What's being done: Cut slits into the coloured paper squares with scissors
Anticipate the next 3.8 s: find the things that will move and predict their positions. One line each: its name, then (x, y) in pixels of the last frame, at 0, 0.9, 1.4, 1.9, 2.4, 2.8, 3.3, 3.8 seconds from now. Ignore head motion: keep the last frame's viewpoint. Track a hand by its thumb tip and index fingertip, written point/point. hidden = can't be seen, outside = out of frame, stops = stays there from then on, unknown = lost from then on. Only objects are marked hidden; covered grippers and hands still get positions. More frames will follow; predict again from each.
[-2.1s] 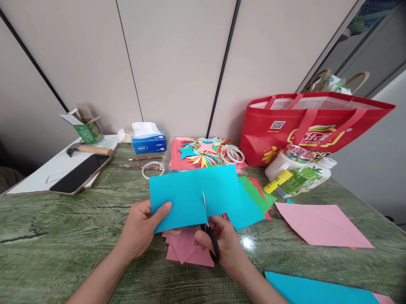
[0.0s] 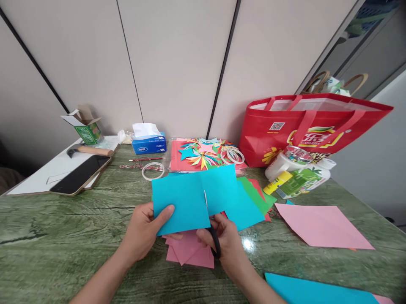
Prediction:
black-handled scissors: (211, 231) (206, 231) (216, 230) (209, 239) (236, 204) (230, 207) (245, 200) (206, 228)
turquoise paper sheet: (190, 199) (176, 182) (184, 210) (166, 237) (178, 206) (183, 194) (194, 190) (180, 170)
left hand: (176, 210)/(175, 217) (166, 198)/(170, 204) (186, 245)/(191, 248) unknown
right hand: (193, 236)/(207, 230) (193, 237)/(196, 225) (198, 232)/(202, 216) (199, 255)/(196, 241) (224, 203)/(223, 193) (213, 210)/(218, 197) (230, 197)/(237, 190) (195, 239)/(196, 223)

